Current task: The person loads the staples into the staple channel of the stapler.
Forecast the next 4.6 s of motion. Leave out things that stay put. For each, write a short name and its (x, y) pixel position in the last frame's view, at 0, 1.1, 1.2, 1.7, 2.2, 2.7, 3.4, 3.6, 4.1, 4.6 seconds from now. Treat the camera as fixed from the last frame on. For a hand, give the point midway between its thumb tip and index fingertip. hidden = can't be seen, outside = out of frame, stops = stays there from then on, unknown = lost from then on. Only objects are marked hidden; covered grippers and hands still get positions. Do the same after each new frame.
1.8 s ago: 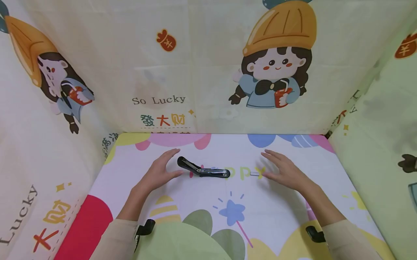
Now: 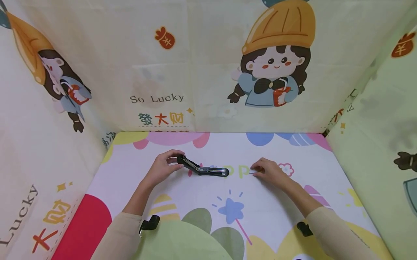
silver strip of staples: (253, 172) (245, 167) (243, 167) (229, 165) (215, 167) (208, 168) stops
right hand: (253, 174) (247, 169) (245, 169) (230, 167) (216, 169) (209, 171) stops

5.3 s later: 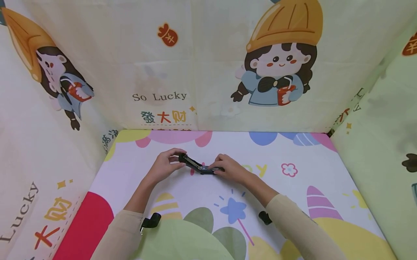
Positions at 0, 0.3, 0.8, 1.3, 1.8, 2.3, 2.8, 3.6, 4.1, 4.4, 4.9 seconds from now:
black stapler: (204, 170) (204, 170) (205, 170) (204, 170) (204, 170) (205, 170) (208, 169) (214, 168) (218, 168) stops
left hand: (184, 160) (184, 160) (184, 160) (184, 160) (185, 160) (186, 160) (192, 159) (214, 162) (224, 167) stops
right hand: (211, 172) (215, 173) (219, 173) (220, 173) (226, 171) stops

